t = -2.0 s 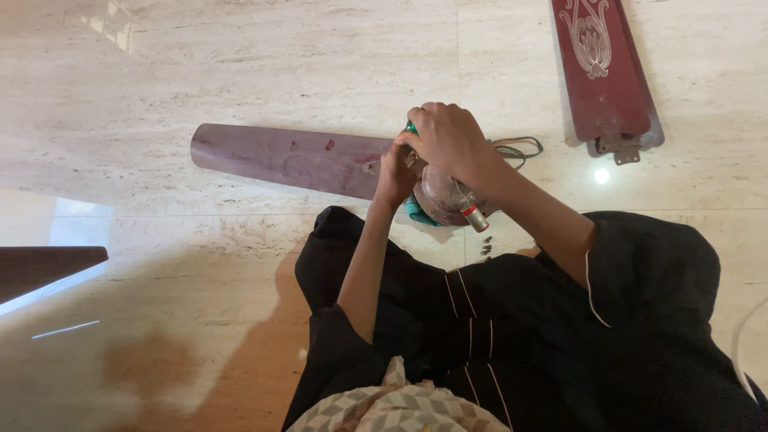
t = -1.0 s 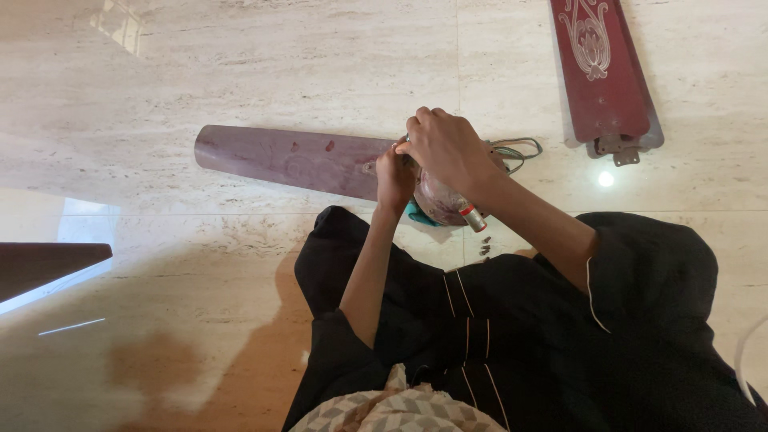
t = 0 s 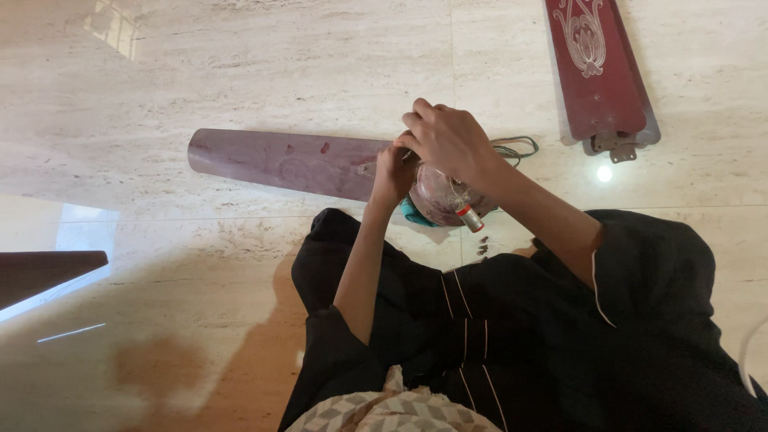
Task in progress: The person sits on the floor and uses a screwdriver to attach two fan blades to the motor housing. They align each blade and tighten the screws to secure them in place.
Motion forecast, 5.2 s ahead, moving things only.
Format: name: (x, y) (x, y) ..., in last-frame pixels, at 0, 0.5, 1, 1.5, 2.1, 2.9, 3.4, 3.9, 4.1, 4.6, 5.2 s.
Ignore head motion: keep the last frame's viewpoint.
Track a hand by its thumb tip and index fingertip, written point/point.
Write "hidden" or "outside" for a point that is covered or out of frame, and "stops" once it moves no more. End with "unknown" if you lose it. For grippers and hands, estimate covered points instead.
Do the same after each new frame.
green and yellow screwdriver: (408, 139) (408, 140) (412, 147) (422, 146) (434, 145) (435, 143) (435, 143) (434, 142) (437, 140) (434, 142) hidden
left hand: (418, 154)/(417, 145) (421, 153)/(414, 133) (419, 147)/(414, 124) (419, 158)/(414, 149) (427, 191)/(412, 167) (427, 192)/(414, 166) (427, 192)/(415, 165) (427, 192)/(415, 166) (427, 192)/(415, 166) (428, 193)/(415, 166) (429, 170)/(418, 142)
right hand: (400, 144)/(420, 130) (404, 155)/(434, 133) (429, 145)/(428, 129) (405, 158)/(406, 143) (429, 142)/(437, 144) (432, 144)/(437, 145) (432, 142)/(435, 142) (431, 144)/(436, 144) (434, 139)/(438, 139) (434, 139)/(438, 143) (428, 157)/(432, 150)

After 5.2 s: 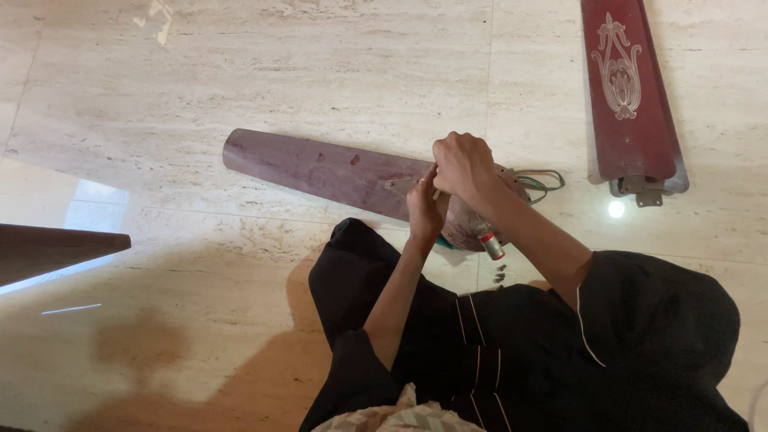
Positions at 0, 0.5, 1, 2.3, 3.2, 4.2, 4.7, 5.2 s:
left hand: (447, 185)/(439, 158) (443, 181)/(441, 179) (457, 171)/(455, 157) (446, 205)/(437, 180) (433, 194)/(430, 177) (439, 185)/(444, 168) (453, 216)/(436, 189) (456, 212)/(438, 185)
right hand: (448, 173)/(452, 166) (444, 177)/(443, 175) (453, 165)/(462, 159) (455, 162)/(458, 168) (445, 165)/(452, 168) (455, 180)/(456, 165) (451, 158)/(449, 163) (458, 159)/(455, 162)

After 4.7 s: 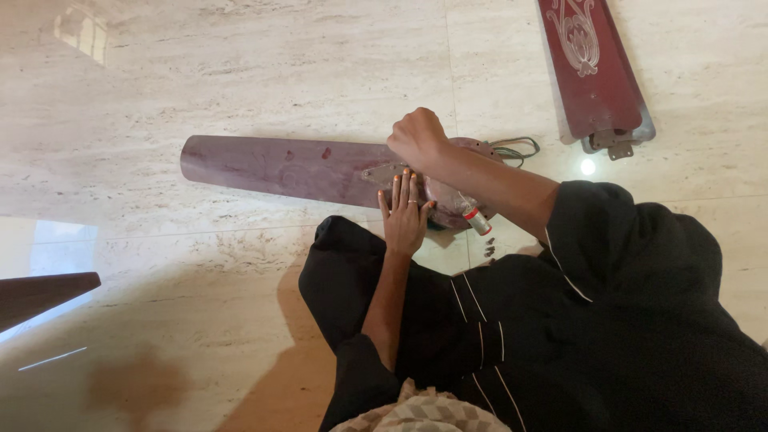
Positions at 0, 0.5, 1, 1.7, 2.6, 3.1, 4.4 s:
maroon fan blade: (584, 52) (584, 52) (584, 52) (584, 52) (584, 52) (584, 52) (569, 47)
left hand: (430, 202)/(410, 178) (433, 199)/(412, 173) (434, 196)/(413, 171) (434, 198)/(414, 175) (434, 172)/(430, 160) (432, 174)/(426, 163) (475, 245)/(437, 212)
right hand: (422, 145)/(420, 150) (428, 145)/(426, 148) (432, 149)/(431, 142) (423, 163)/(422, 159) (428, 154)/(428, 157) (424, 174)/(424, 172) (590, 121)/(611, 118)

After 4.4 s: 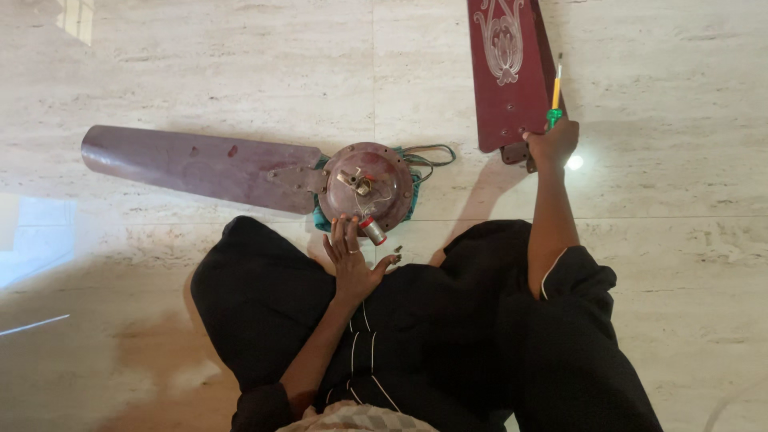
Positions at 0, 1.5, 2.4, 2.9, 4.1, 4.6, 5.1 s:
green and yellow screwdriver: (556, 106) (460, 127) (387, 285) (395, 288) (419, 160) (382, 180) (391, 161)
maroon fan blade: (506, 58) (427, 55) (436, 70) (444, 54) (463, 51) stops
small dark screw: (397, 248) (397, 248) hidden hidden (398, 179) hidden hidden
left hand: (395, 255)/(357, 220) (373, 133)/(370, 108) (387, 134)/(376, 98) (384, 143)/(379, 113) (390, 150)/(381, 115) (391, 153)/(381, 116) (386, 147)/(390, 130)
right hand: (526, 134)/(546, 131) (439, 158)/(459, 150) (407, 275)/(401, 270) (415, 287)/(400, 280) (400, 177)/(416, 186) (410, 190)/(402, 181) (390, 186)/(405, 177)

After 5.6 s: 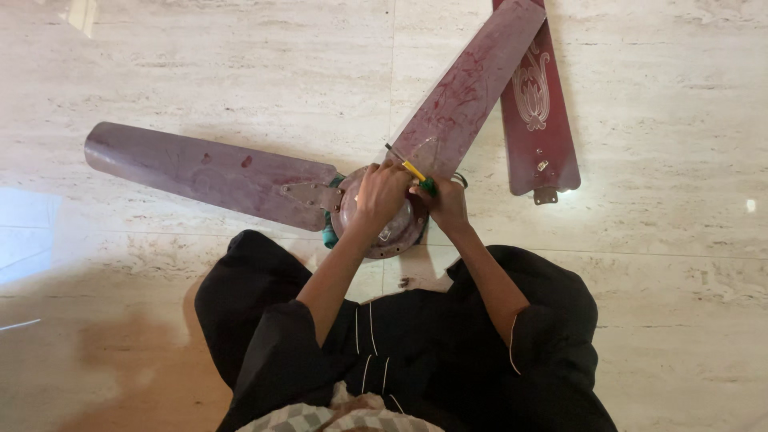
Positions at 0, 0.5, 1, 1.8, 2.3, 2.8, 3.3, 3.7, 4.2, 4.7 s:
green and yellow screwdriver: (418, 175) (441, 163) (470, 157) (500, 156) (453, 175) (455, 184) (444, 184) (442, 184) (434, 171) (420, 163)
right hand: (409, 188)/(420, 184) (434, 176)/(438, 171) (455, 166)/(452, 177) (508, 155)/(521, 145) (458, 181)/(470, 160) (454, 181)/(478, 173) (441, 186)/(461, 176) (439, 187)/(457, 179) (442, 174)/(437, 158) (412, 167)/(413, 151)

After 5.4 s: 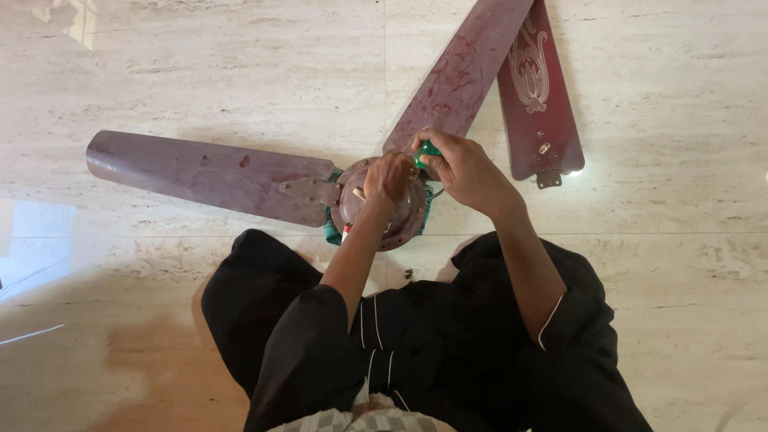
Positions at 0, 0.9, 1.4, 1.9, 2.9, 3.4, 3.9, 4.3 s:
left hand: (404, 169)/(408, 169) (411, 172)/(412, 165) (412, 172)/(414, 165) (411, 171)/(413, 165) (425, 169)/(420, 145) (424, 172)/(421, 145) (419, 169)/(416, 160) (418, 169)/(414, 159)
right hand: (424, 157)/(421, 142) (403, 165)/(419, 139) (398, 167)/(422, 144) (422, 153)/(409, 140) (407, 165)/(437, 142) (414, 163)/(416, 138) (415, 160)/(412, 142) (411, 166)/(414, 142)

